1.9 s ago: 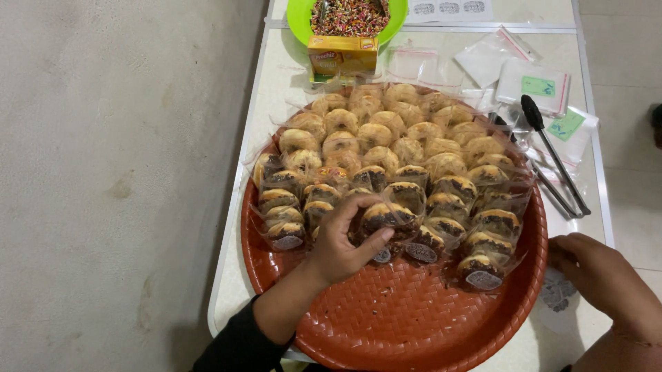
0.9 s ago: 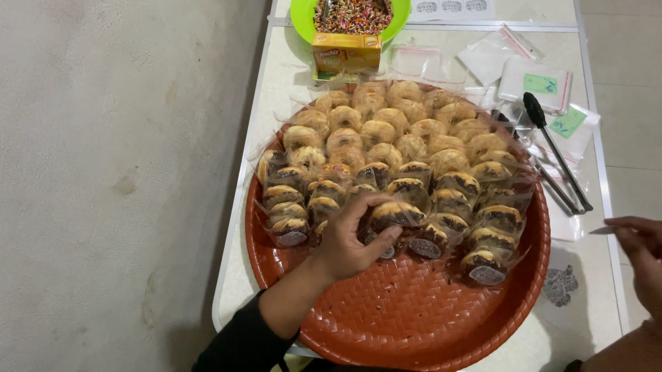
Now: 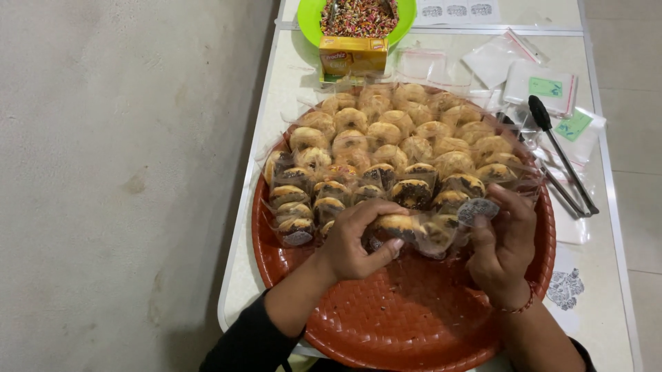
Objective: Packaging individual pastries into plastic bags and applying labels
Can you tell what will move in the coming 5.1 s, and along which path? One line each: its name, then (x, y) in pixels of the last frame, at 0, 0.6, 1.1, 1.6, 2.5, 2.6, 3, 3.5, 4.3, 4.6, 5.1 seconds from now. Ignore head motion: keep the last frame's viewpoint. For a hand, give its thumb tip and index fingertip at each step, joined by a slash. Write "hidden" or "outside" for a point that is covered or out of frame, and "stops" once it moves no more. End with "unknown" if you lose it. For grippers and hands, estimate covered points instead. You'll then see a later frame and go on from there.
bagged chocolate-topped donut: (397, 228) (398, 286) (407, 279) (405, 276) (412, 280) (412, 277) (411, 274) (404, 211) stops
black-and-white oval label: (477, 211) (473, 221) (467, 224) (463, 226) (430, 229) (429, 226) (435, 218) (451, 212) (444, 219) (441, 218) (458, 209)
left hand: (400, 240)/(405, 211) (386, 294)/(406, 279) (403, 289)/(409, 264) (401, 285)/(414, 258) (409, 293)/(405, 272) (410, 291)/(417, 261) (408, 286)/(417, 265) (405, 222)/(417, 189) (409, 217)/(417, 185) (413, 214)/(419, 184) (407, 212)/(412, 181)
right hand: (487, 217)/(500, 186) (477, 224)/(484, 211) (474, 222)/(472, 218) (470, 222)/(465, 222) (437, 232)/(430, 225) (437, 229)/(424, 223) (441, 221)/(428, 202) (466, 209)/(464, 201) (463, 215)/(464, 207) (463, 217)/(459, 212) (468, 217)/(472, 207)

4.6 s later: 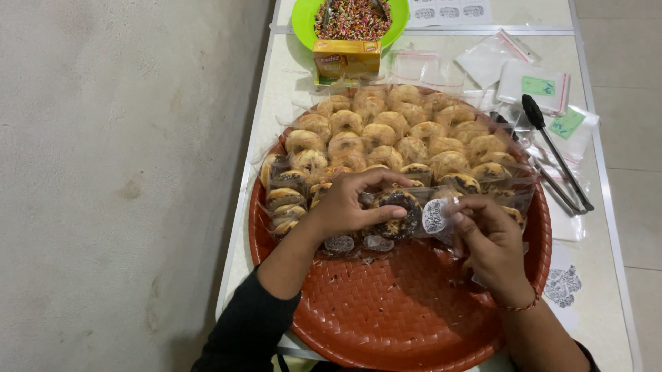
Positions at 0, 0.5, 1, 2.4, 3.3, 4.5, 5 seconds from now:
bagged chocolate-topped donut: (397, 212) (396, 209) (396, 208) (399, 194) (401, 197) (404, 197) (409, 201)
black-and-white oval label: (435, 216) (452, 207) (475, 203) (453, 203) (423, 204) (415, 201) (414, 203)
left hand: (406, 211)/(412, 181) (401, 210)/(406, 179) (400, 208)/(399, 182) (398, 193)/(381, 147) (402, 196)/(387, 155) (406, 196)/(392, 155) (391, 193)/(397, 158)
right hand: (457, 215)/(454, 209) (462, 214)/(466, 204) (475, 208)/(489, 195) (467, 205)/(468, 190) (479, 211)/(451, 200) (442, 227)/(460, 204) (446, 221)/(458, 202)

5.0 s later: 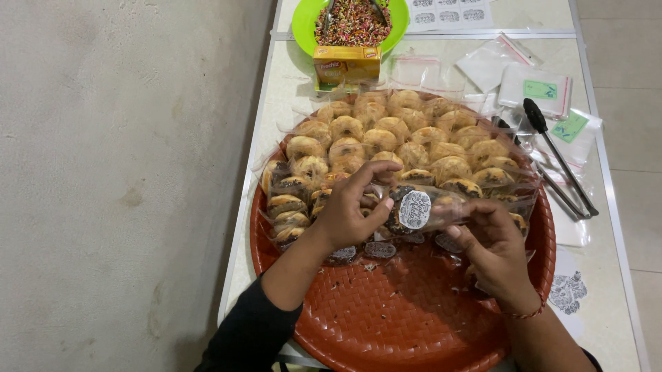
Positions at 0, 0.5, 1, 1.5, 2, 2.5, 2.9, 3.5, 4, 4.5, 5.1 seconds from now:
bagged chocolate-topped donut: (410, 208) (409, 208) (410, 208) (409, 212) (406, 212) (403, 215) (401, 202) (419, 226) (436, 235) (424, 255) (424, 248)
black-and-white oval label: (415, 210) (412, 210) (411, 209) (410, 212) (406, 213) (401, 216) (399, 204) hidden hidden hidden hidden
left hand: (392, 200)/(397, 165) (393, 200)/(398, 165) (391, 199)/(396, 163) (393, 204)/(398, 169) (387, 194)/(397, 160) (389, 197)/(397, 162) (390, 197)/(387, 155) (396, 241)/(407, 207) (369, 201)/(375, 163) (392, 216)/(403, 200) (386, 209)/(396, 202)
right hand: (448, 228)/(459, 209) (446, 233)/(454, 212) (447, 234)/(453, 208) (442, 242)/(444, 217) (440, 245)/(440, 219) (437, 246)/(434, 222) (445, 245)/(457, 208) (427, 255)/(463, 211) (439, 249)/(452, 219) (437, 269)/(436, 249) (424, 264)/(445, 236)

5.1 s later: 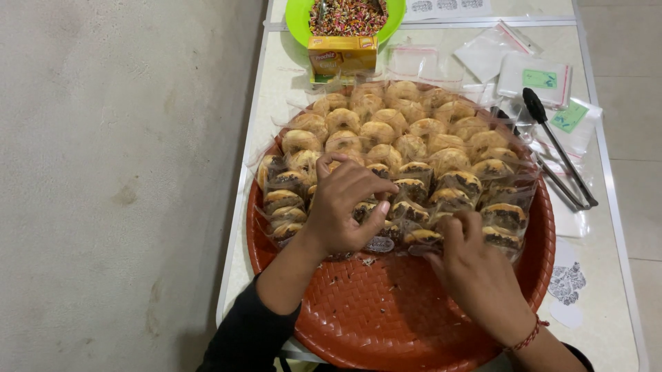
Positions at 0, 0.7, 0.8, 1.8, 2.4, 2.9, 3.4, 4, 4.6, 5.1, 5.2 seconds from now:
bagged chocolate-topped donut: (410, 190) (410, 190) (410, 190) (410, 190) (410, 190) (410, 190) (421, 221) (421, 217) (414, 200) (390, 188) (390, 188)
left hand: (385, 203)/(394, 196) (370, 183)/(375, 180) (373, 189)/(380, 186) (370, 188)/(371, 183) (414, 240)/(415, 230) (431, 251)/(431, 261) (423, 237)/(406, 179) (419, 243)/(419, 210) (421, 222)/(409, 188) (399, 207)/(387, 179) (400, 207)/(387, 178)
right hand: (424, 258)/(444, 229) (416, 258)/(429, 221) (426, 253)/(436, 247) (427, 246)/(434, 243) (411, 256)/(436, 215) (421, 252)/(421, 227) (431, 236)/(442, 216) (437, 235)/(450, 204) (450, 233)/(453, 209) (433, 245)/(439, 228) (432, 246)/(439, 229)

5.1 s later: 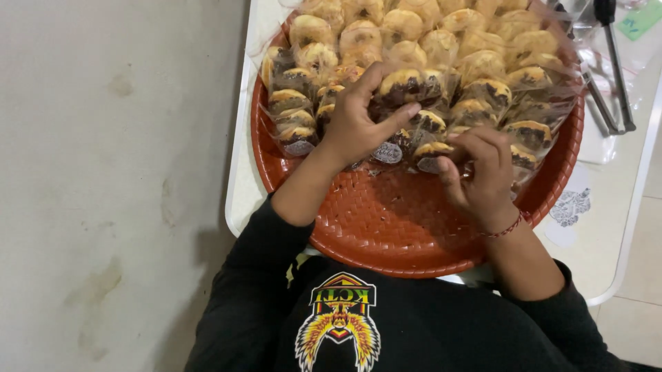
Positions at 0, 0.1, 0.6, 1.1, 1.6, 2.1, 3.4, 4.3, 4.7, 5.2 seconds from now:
bagged chocolate-topped donut: (408, 88) (407, 88) (395, 86) (393, 88) (396, 87) (395, 90) (413, 96) (412, 99) (414, 93) (415, 91)
black-and-white oval label: hidden hidden hidden hidden hidden hidden (463, 96) (446, 95) (445, 87) (445, 83)
left hand: (415, 112)/(405, 78) (416, 112)/(406, 77) (408, 110)/(394, 82) (404, 110)/(389, 86) (403, 106)/(393, 82) (401, 115)/(392, 84) (401, 105)/(396, 57) (403, 106)/(402, 65) (406, 103)/(399, 62) (402, 102)/(393, 58)
right hand: (443, 157)/(454, 139) (442, 158)/(453, 141) (442, 168)/(447, 157) (606, 187)/(604, 171) (576, 189)/(572, 177) unknown

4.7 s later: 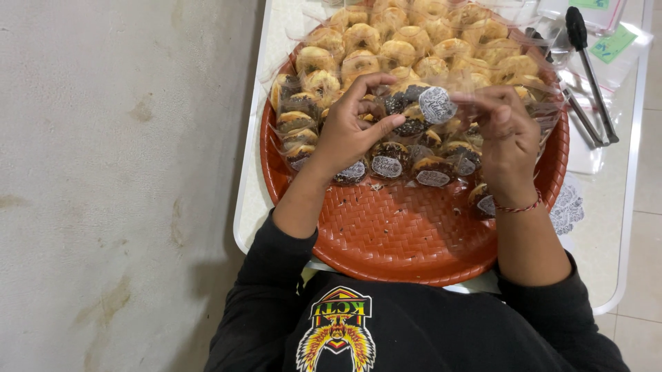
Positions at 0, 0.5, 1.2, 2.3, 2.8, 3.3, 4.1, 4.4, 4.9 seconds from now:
bagged chocolate-topped donut: (409, 110) (408, 107) (413, 109) (415, 111) (416, 113) (415, 108) (411, 118) (430, 103) (424, 101)
black-and-white oval label: (437, 104) (436, 102) (423, 109) (420, 113) (418, 117) (416, 116) (410, 128) (428, 115) (423, 115)
left hand: (402, 120)/(394, 85) (398, 118)/(388, 81) (402, 120)/(392, 82) (407, 124)/(396, 84) (405, 119)/(395, 87) (405, 119)/(398, 82) (403, 132)/(397, 101) (393, 122)/(394, 90) (389, 145)/(401, 143)
right hand: (500, 112)/(461, 103) (494, 107)/(465, 95) (487, 113)/(459, 98) (480, 120)/(450, 95) (462, 132)/(444, 105) (449, 126)/(452, 105) (420, 138)/(431, 101) (443, 115)/(460, 95) (441, 113)/(459, 94)

